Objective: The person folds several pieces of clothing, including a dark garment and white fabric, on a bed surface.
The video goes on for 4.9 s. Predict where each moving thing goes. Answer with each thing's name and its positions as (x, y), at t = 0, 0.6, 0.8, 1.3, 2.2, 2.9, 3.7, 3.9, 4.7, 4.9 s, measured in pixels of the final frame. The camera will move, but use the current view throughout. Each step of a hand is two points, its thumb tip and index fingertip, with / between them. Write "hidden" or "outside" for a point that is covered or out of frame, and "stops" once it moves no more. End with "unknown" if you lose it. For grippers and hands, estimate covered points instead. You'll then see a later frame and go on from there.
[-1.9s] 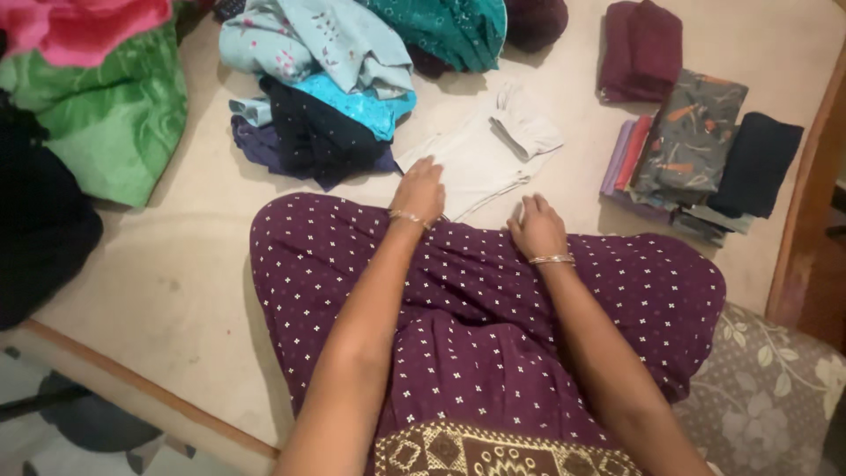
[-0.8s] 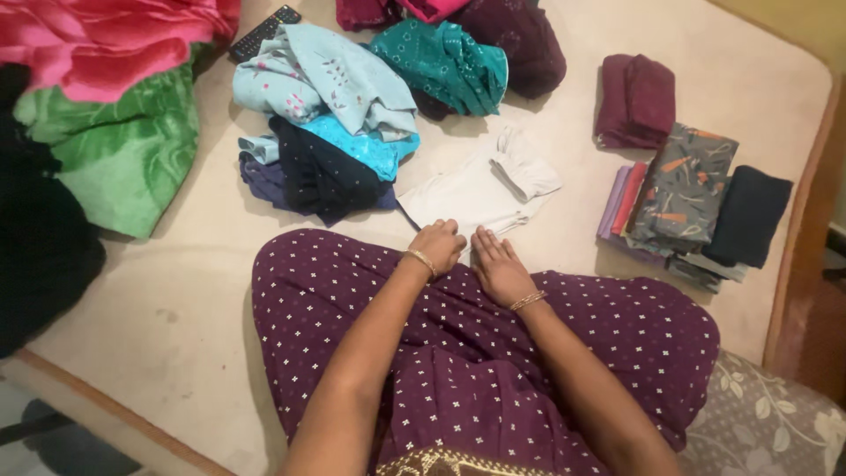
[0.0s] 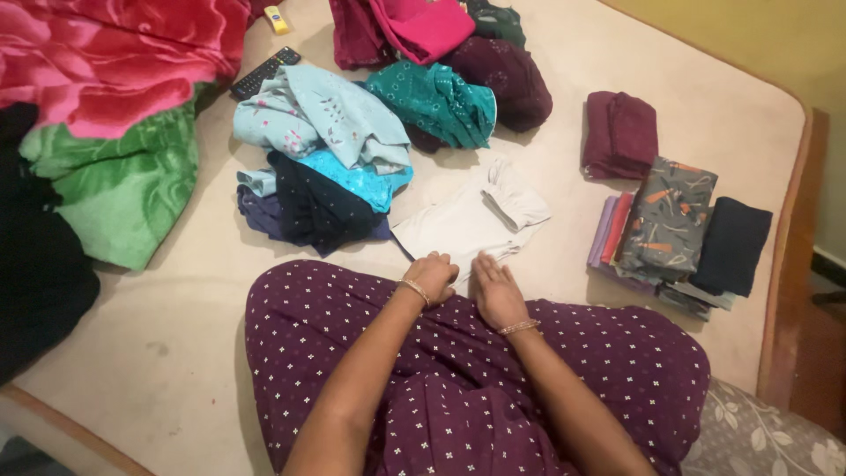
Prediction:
white garment with dark trim: (471, 223) (468, 224) (469, 224) (470, 224) (467, 227) (462, 221) (458, 231) (453, 234) (446, 237) (445, 236)
left hand: (451, 293)/(449, 282) (449, 287)/(447, 281) (451, 291)/(447, 283) (452, 290)/(448, 283) (462, 283)/(458, 280) (508, 240)/(494, 208) (477, 197)/(486, 208) (459, 182)/(464, 195) (452, 196)/(447, 192) (447, 194)/(441, 188)
right hand: (479, 281)/(473, 256) (510, 267)/(508, 252) (501, 270)/(498, 252) (498, 270)/(499, 250) (490, 265)/(492, 257) (538, 205)/(554, 198) (505, 225)/(511, 208) (503, 238)/(490, 219) (499, 234)/(478, 224) (498, 243)/(479, 228)

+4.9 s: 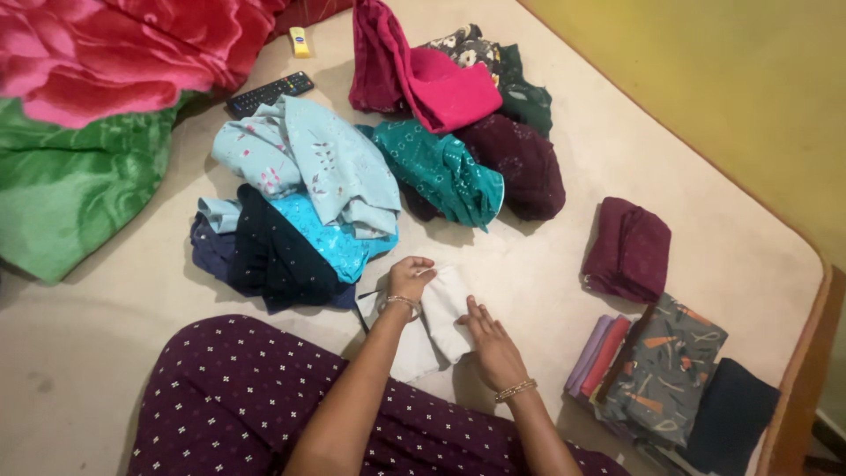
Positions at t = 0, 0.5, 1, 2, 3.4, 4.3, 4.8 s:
white garment with dark trim: (423, 321) (418, 325) (424, 324) (430, 332) (448, 324) (439, 337) (443, 343)
left hand: (436, 272)/(431, 263) (460, 313)/(470, 298) (471, 317)/(457, 271) (394, 300)/(390, 287) (438, 299)/(441, 270) (433, 342)/(437, 303) (416, 391)/(437, 353)
right hand: (480, 348)/(461, 325) (475, 370)/(458, 333) (467, 380)/(462, 340) (393, 373)/(406, 341) (462, 343)/(473, 338) (423, 372)/(461, 338) (430, 404)/(453, 357)

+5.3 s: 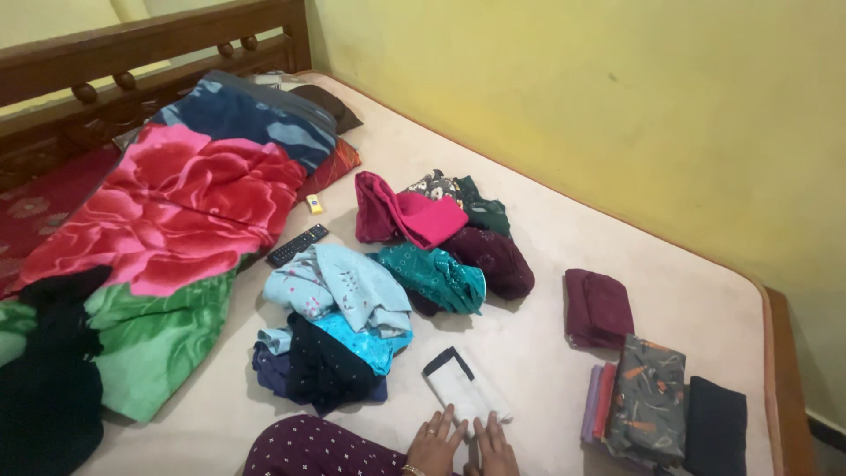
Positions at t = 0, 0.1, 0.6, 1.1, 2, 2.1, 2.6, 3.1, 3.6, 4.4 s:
white garment with dark trim: (465, 391) (465, 391) (465, 391) (457, 385) stops
left hand: (455, 453)/(467, 418) (456, 456)/(467, 419) (452, 454)/(464, 416) (456, 470)/(456, 432) (469, 451)/(463, 416) (461, 425)/(451, 403) (461, 403)/(442, 361) stops
right hand: (464, 465)/(473, 408) (463, 468)/(472, 408) (471, 458)/(482, 416) (467, 405)/(465, 385) (447, 376)/(447, 348) (452, 376)/(449, 350) (456, 381)/(455, 352) (455, 374)/(457, 347) (450, 362)/(452, 339) (451, 367)/(454, 341)

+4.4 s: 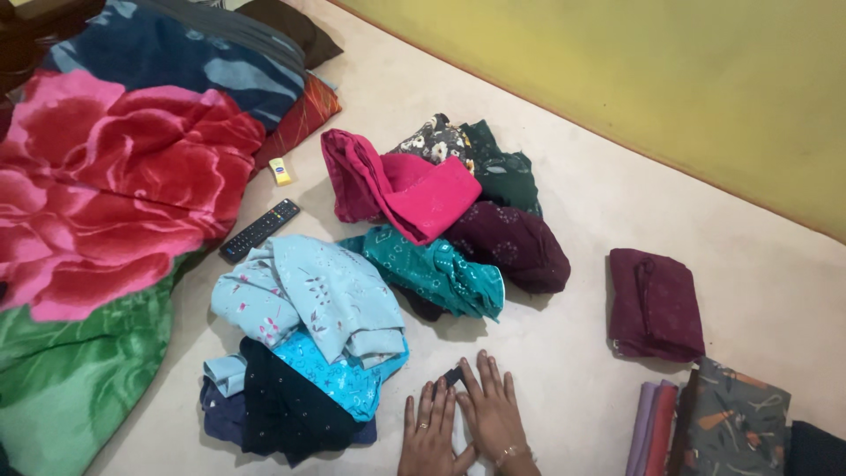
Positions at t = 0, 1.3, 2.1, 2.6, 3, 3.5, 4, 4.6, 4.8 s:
left hand: (475, 443)/(446, 388) (477, 445)/(448, 392) (473, 443)/(447, 394) (476, 446)/(449, 394) (475, 439)/(448, 394) (474, 442)/(448, 394) (457, 422)/(449, 394) (464, 428)/(448, 395) (457, 420)/(446, 392)
right hand: (461, 395)/(465, 360) (460, 392)/(468, 358) (464, 405)/(469, 369) (459, 394)/(465, 361) (475, 422)/(479, 385) (461, 395)/(465, 363) (464, 406)/(468, 371) (459, 391)/(463, 359) (461, 404)/(467, 368)

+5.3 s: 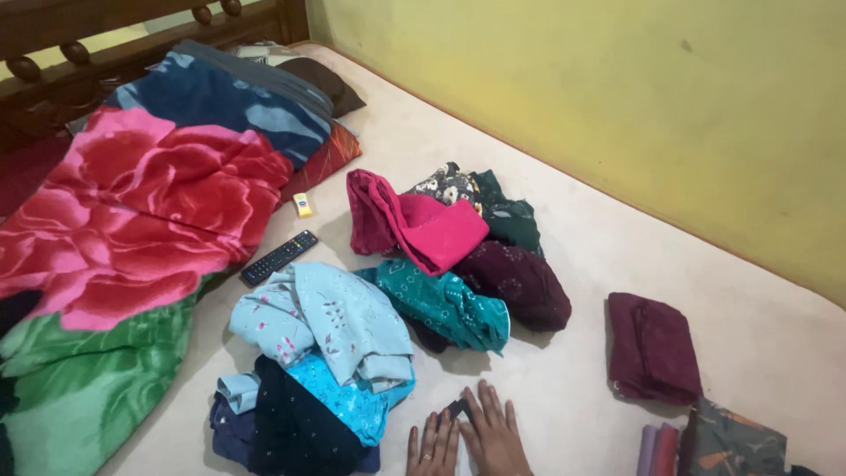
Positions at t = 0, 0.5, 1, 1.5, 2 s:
left hand: (460, 442)/(452, 416) (477, 465)/(452, 414) (466, 443)/(450, 408) (480, 469)/(453, 419) outside/(451, 421)
right hand: (464, 426)/(470, 391) (476, 448)/(483, 409) (474, 434)/(479, 398) (471, 434)/(476, 397) (462, 417)/(465, 384)

